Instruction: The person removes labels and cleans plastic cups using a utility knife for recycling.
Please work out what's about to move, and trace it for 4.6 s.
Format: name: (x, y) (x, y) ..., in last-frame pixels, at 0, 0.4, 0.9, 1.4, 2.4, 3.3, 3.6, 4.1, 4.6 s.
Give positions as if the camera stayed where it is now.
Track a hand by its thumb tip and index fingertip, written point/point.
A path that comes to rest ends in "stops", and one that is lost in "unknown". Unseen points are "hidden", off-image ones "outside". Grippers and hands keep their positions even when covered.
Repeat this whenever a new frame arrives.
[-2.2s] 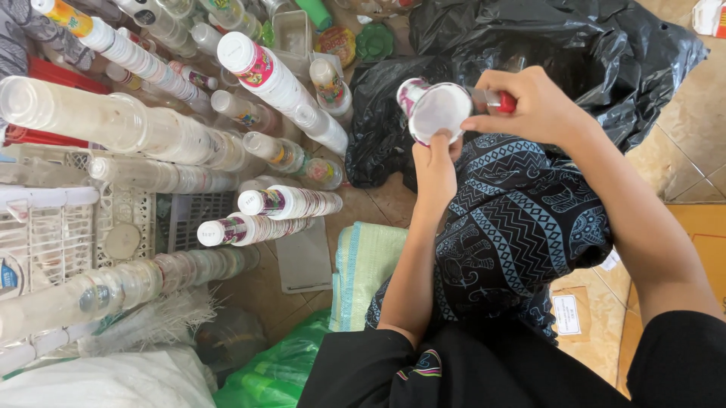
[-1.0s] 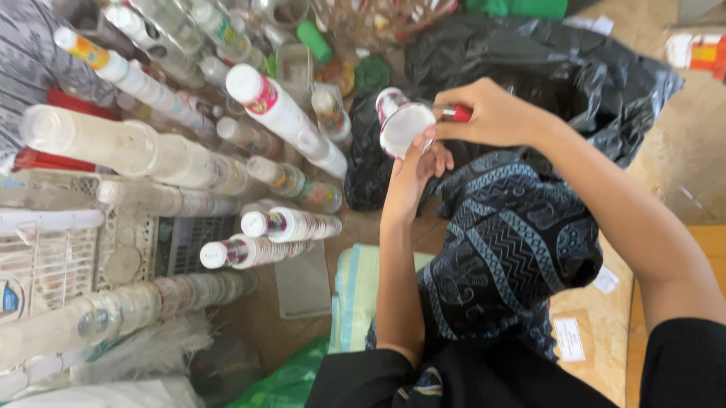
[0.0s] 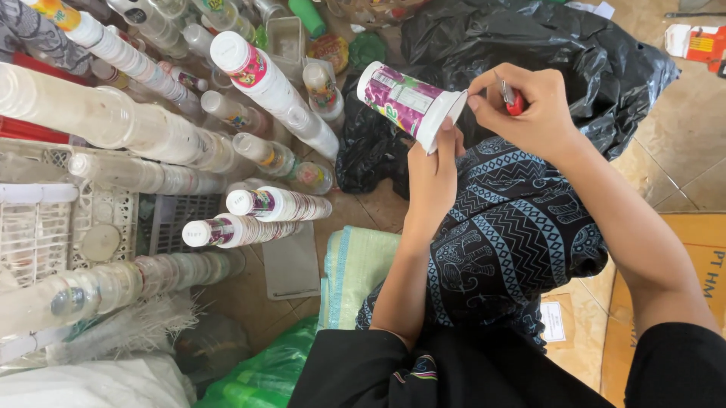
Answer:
white plastic cup with purple print: (410, 104) (415, 107) (404, 110) (384, 114) (379, 128) (379, 121) (396, 120) (406, 119) (419, 121)
red utility knife: (512, 100) (523, 100) (492, 107) (499, 123) (498, 135) (497, 128) (496, 128) (497, 128) (506, 109)
left hand: (445, 119)/(460, 143) (445, 123)/(461, 151) (425, 124)/(435, 146) (415, 122)/(445, 133) (414, 120)/(442, 131) (399, 122)/(425, 135) (409, 131)/(444, 123) (416, 134)/(443, 140) (432, 139)/(442, 160)
right hand: (474, 101)/(475, 92) (481, 93)/(486, 88) (456, 122)/(467, 101) (445, 147)/(478, 125) (440, 154)/(474, 138) (441, 143)/(480, 129) (439, 152)/(473, 131) (441, 149)/(477, 133) (453, 121)/(488, 112)

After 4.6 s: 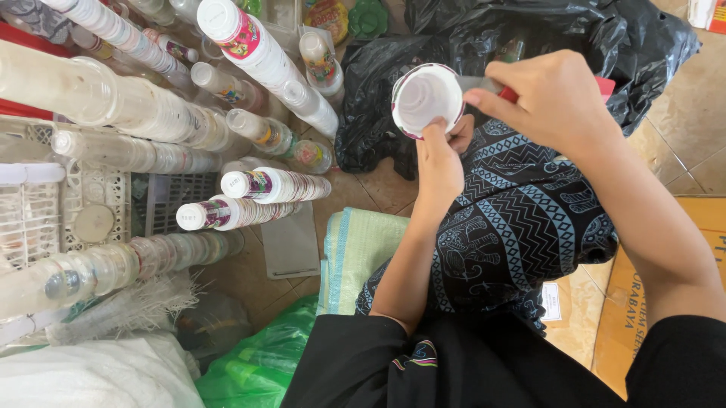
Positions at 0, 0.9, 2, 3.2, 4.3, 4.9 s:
white plastic cup with purple print: (428, 101) (429, 96) (432, 72) (417, 72) (405, 82) (394, 96)
red utility knife: (524, 90) (523, 93) (496, 84) (487, 102) (500, 99) (488, 95)
left hand: (440, 120)/(450, 143) (443, 115)/(446, 137) (438, 104)/(456, 125) (432, 102)/(454, 131) (421, 108)/(439, 134) (420, 113)/(443, 128)
right hand: (466, 102)/(504, 92) (473, 119)/(489, 99) (460, 91)/(473, 111) (461, 113)/(474, 100) (434, 123)/(477, 102) (426, 104)/(464, 97)

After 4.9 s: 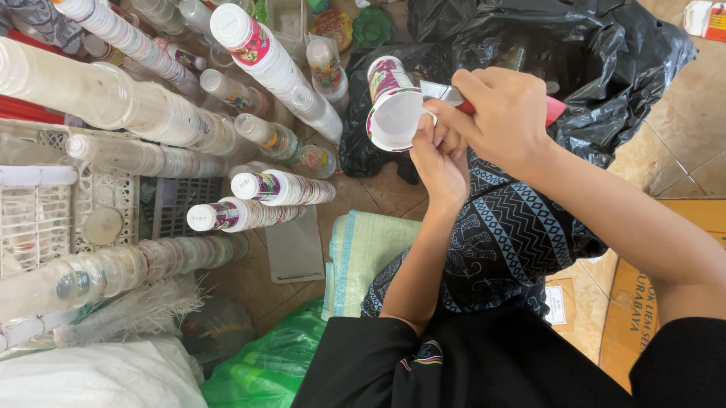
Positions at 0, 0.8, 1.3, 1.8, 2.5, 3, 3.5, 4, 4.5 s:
white plastic cup with purple print: (396, 104) (406, 92) (409, 84) (411, 86) (415, 85) (410, 90) (416, 94) (425, 96) (428, 100)
red utility knife: (488, 103) (496, 107) (498, 99) (499, 100) (495, 98) (509, 95) (520, 99) (532, 77) (520, 99)
left hand: (421, 120)/(444, 135) (423, 116)/(449, 131) (424, 109)/(437, 129) (432, 110)/(439, 134) (430, 108)/(437, 139) (429, 103)/(438, 138) (434, 112)/(435, 146) (449, 118)/(449, 151) (445, 116)/(450, 146)
right hand: (428, 112)/(464, 105) (436, 132)/(471, 109) (435, 126)/(474, 103) (436, 121)/(476, 104) (447, 126)/(470, 101) (448, 122)/(488, 101) (475, 117)/(502, 99) (477, 93)/(506, 81) (473, 130)/(494, 107)

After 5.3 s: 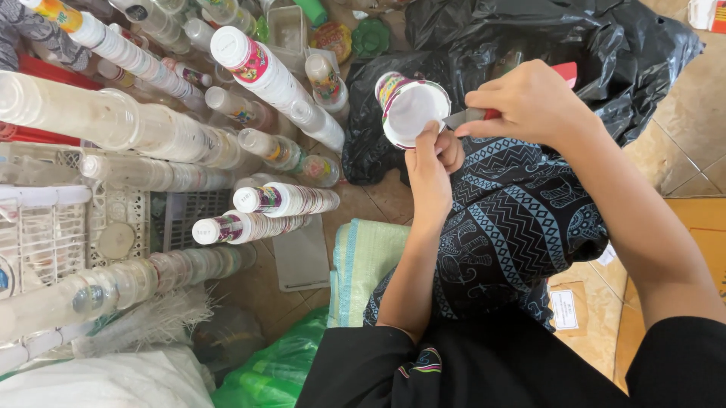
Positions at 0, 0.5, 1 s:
red utility knife: (506, 101) (516, 82) (519, 81)
right hand: (461, 134)/(483, 110) (470, 97)/(498, 89) (475, 96)/(504, 86)

